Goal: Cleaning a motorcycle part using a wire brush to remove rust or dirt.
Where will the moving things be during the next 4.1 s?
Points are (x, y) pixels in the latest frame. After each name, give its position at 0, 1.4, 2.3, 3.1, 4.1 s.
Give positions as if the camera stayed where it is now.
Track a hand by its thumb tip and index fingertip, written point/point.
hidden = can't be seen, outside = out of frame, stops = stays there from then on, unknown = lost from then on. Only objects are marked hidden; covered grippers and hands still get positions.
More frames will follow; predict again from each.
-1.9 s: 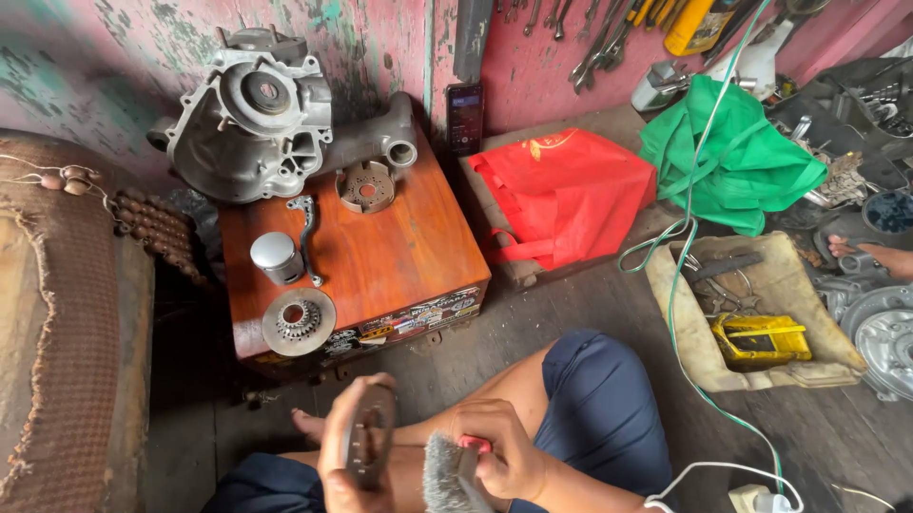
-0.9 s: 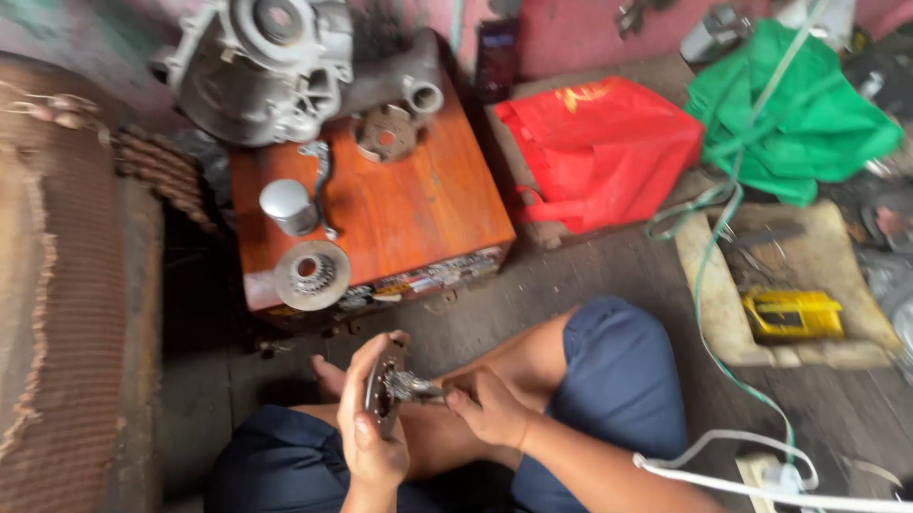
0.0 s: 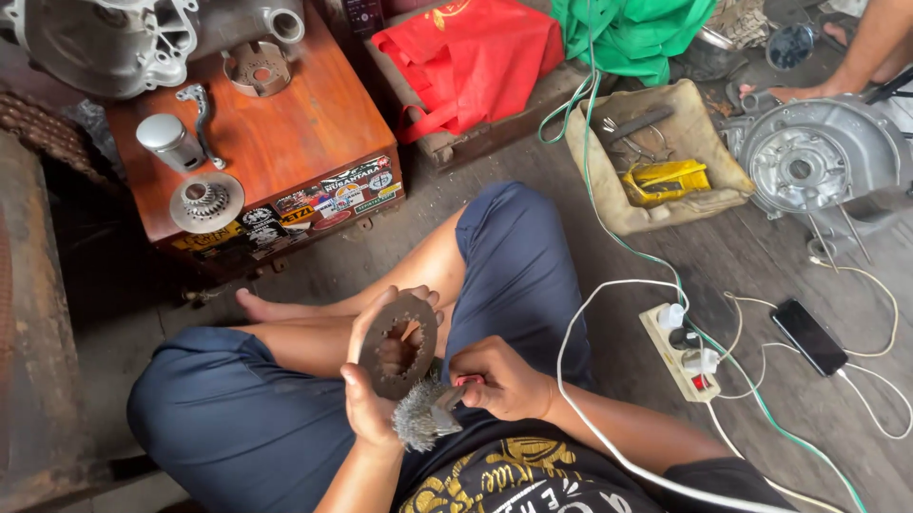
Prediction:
flat metal clutch plate ring: (398, 346) (328, 269) (416, 194) (386, 194) (339, 246)
wire brush with red handle: (431, 409) (368, 302) (486, 274) (433, 270) (352, 282)
left hand: (344, 369)/(396, 292) (279, 272)/(336, 246) (370, 188)/(434, 173) (344, 197)/(411, 181) (294, 246)/(347, 224)
right hand: (463, 402)/(472, 394) (395, 288)/(421, 313) (492, 252)/(491, 277) (457, 249)/(473, 282) (375, 270)/(403, 288)

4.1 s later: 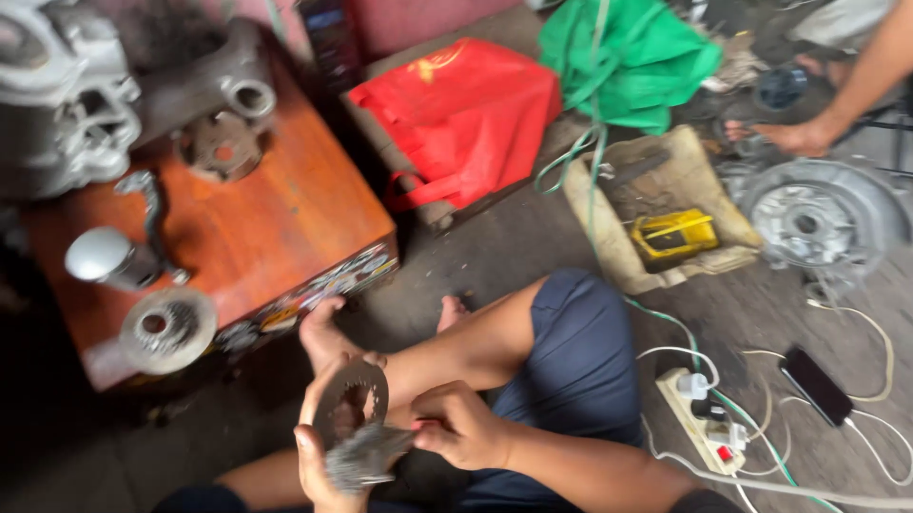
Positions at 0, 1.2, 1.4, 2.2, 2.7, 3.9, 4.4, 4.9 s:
flat metal clutch plate ring: (351, 406) (279, 406) (266, 407) (269, 437) (246, 438) (249, 406) (235, 429) (188, 455)
wire brush with red handle: (375, 452) (343, 416) (402, 393) (403, 429) (398, 434) (527, 435) (497, 386) (431, 383)
left hand: (299, 435)/(351, 362) (220, 445)/(281, 361) (203, 440)/(261, 360) (225, 462)/(275, 383) (170, 472)/(238, 385) (191, 442)/(241, 354) (183, 453)/(227, 359) (129, 499)/(149, 392)
right hand: (408, 442)/(434, 437) (386, 415)/(391, 431) (421, 407)/(423, 423) (428, 431)/(437, 432) (421, 431)/(435, 448) (492, 452)/(445, 430) (443, 365)/(445, 379) (310, 375)/(290, 361)

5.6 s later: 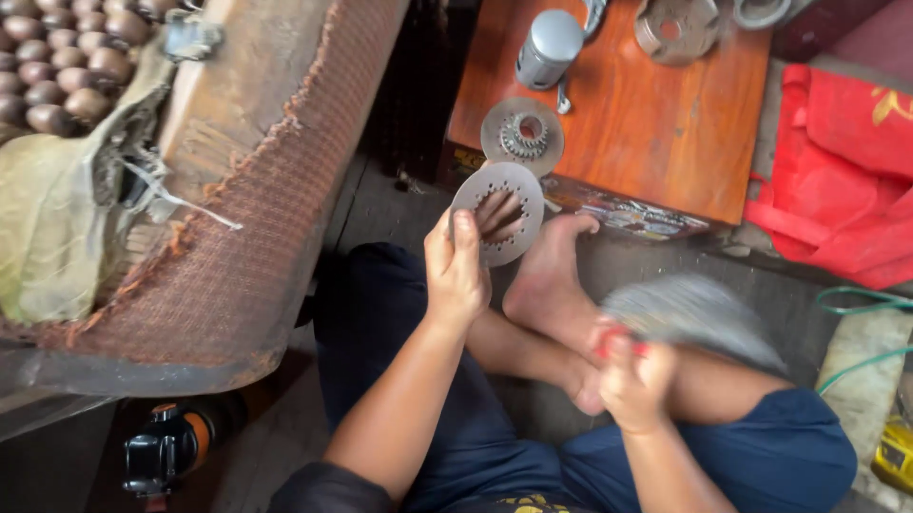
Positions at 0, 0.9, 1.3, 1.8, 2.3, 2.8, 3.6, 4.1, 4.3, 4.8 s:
flat metal clutch plate ring: (498, 214) (568, 277) (542, 231) (576, 269) (556, 269) (565, 293) (566, 269) (647, 189) stops
wire brush with red handle: (673, 325) (868, 393) (634, 322) (639, 290) (618, 304) (622, 288) (614, 295) (714, 293) (716, 283) (691, 186)
left hand: (465, 218)/(491, 187) (560, 260)/(579, 252) (523, 222)/(532, 202) (565, 264)/(581, 250) (544, 258)/(561, 255) (560, 279)/(570, 277) (566, 244)/(577, 245) (649, 173)/(652, 134) (656, 206)/(655, 151) (652, 226)/(656, 151)
right hand: (613, 336)/(599, 346) (812, 395)/(792, 359) (622, 363)/(614, 381) (632, 340)/(618, 346) (617, 347)/(608, 360) (615, 331)/(602, 343) (619, 338)/(602, 341) (688, 329)/(694, 310) (689, 324)/(722, 294) (689, 255)/(699, 203)

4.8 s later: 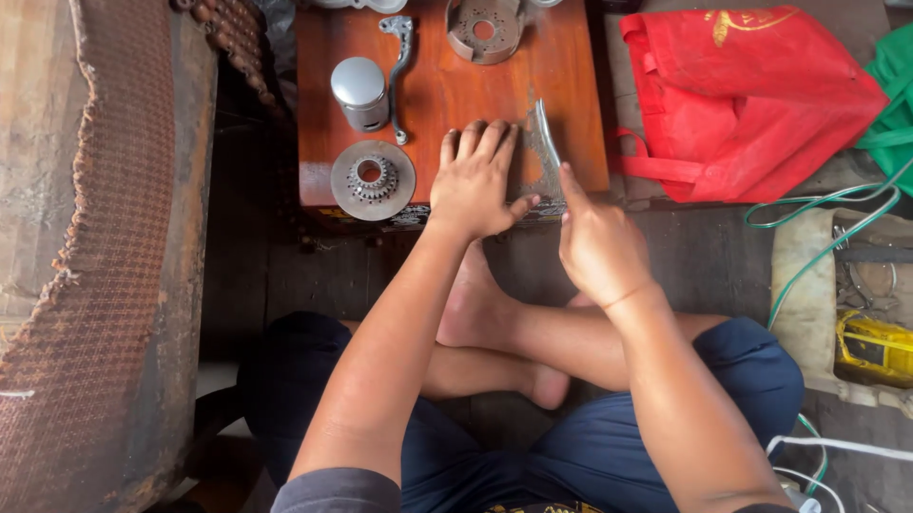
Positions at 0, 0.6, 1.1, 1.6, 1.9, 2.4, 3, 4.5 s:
wire brush with red handle: (549, 154) (544, 135) (545, 152) (553, 170) (551, 104) (540, 141) (541, 143) (544, 110)
right hand: (571, 221)/(564, 166) (565, 208)/(558, 153) (571, 229)/(558, 175) (580, 239)/(569, 186) (572, 176)/(562, 123) (567, 214)/(555, 162) (567, 215)/(555, 163) (567, 187)/(559, 127)

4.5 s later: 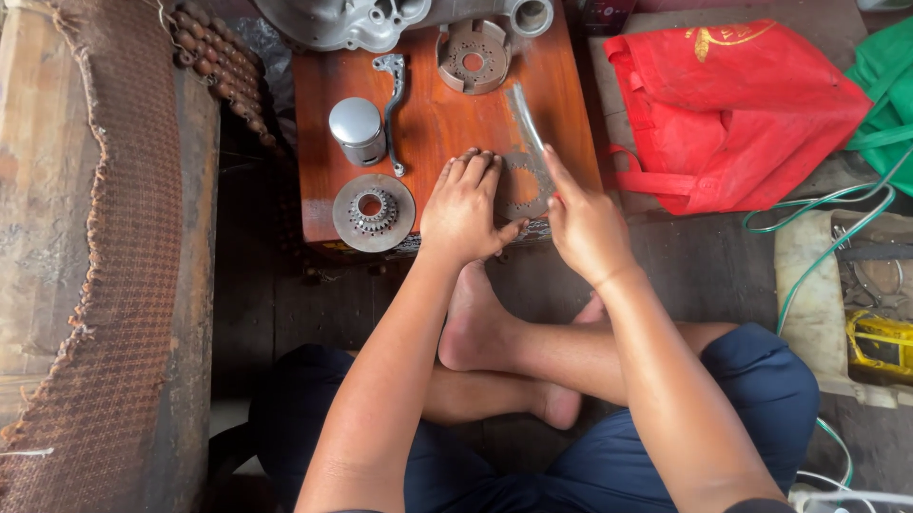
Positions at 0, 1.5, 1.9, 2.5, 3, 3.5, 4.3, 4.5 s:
wire brush with red handle: (531, 134) (547, 179) (534, 158) (532, 142) (536, 130) (529, 160) (527, 149) (536, 184)
left hand: (520, 230)/(495, 159) (521, 233)/(496, 162) (520, 232)/(495, 161) (521, 230)/(495, 161) (521, 231)/(495, 160) (520, 231)/(495, 160) (517, 219)/(486, 156) (511, 213)/(488, 158)
right hand: (560, 206)/(547, 150) (587, 249)/(566, 197) (575, 229)/(555, 176) (568, 215)/(550, 162) (570, 198)/(553, 146) (567, 229)/(548, 178) (560, 222)/(546, 167) (569, 253)/(551, 199)

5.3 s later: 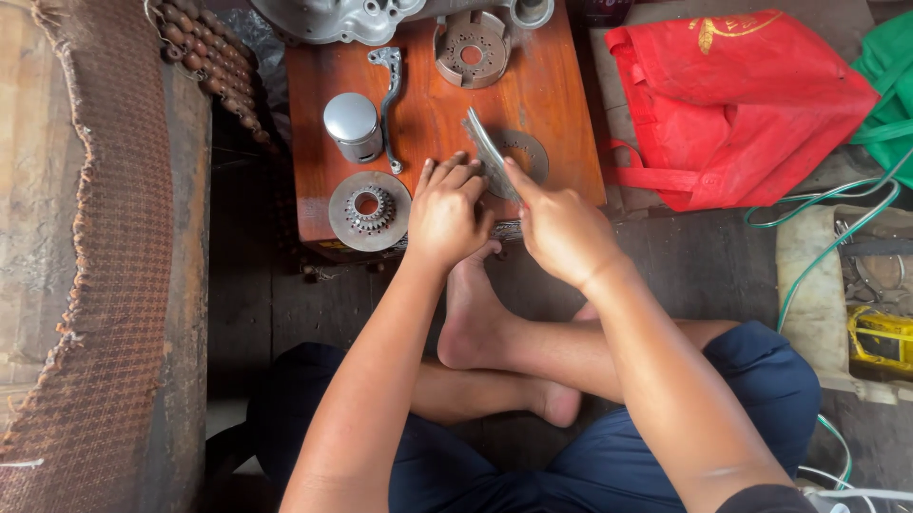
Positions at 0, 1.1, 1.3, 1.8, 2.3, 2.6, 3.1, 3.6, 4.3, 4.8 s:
wire brush with red handle: (492, 152) (561, 195) (500, 178) (511, 180) (482, 160) (470, 143) (491, 173) (480, 151) (467, 149) (515, 195)
left hand: (485, 209)/(483, 184) (486, 211)/(482, 183) (481, 209)/(482, 187) (483, 209)/(484, 187) (482, 209)/(481, 186) (480, 210)/(479, 186) (480, 210)/(480, 190) (477, 208)/(478, 190) (478, 213)/(469, 209) (480, 214)/(475, 201)
right hand: (536, 216)/(512, 164) (610, 257)/(577, 204) (560, 237)/(525, 190) (562, 244)/(532, 192) (538, 222)/(507, 172) (521, 199)/(492, 153) (542, 226)/(512, 180) (529, 213)/(499, 159) (513, 199)/(483, 156) (563, 235)/(532, 199)

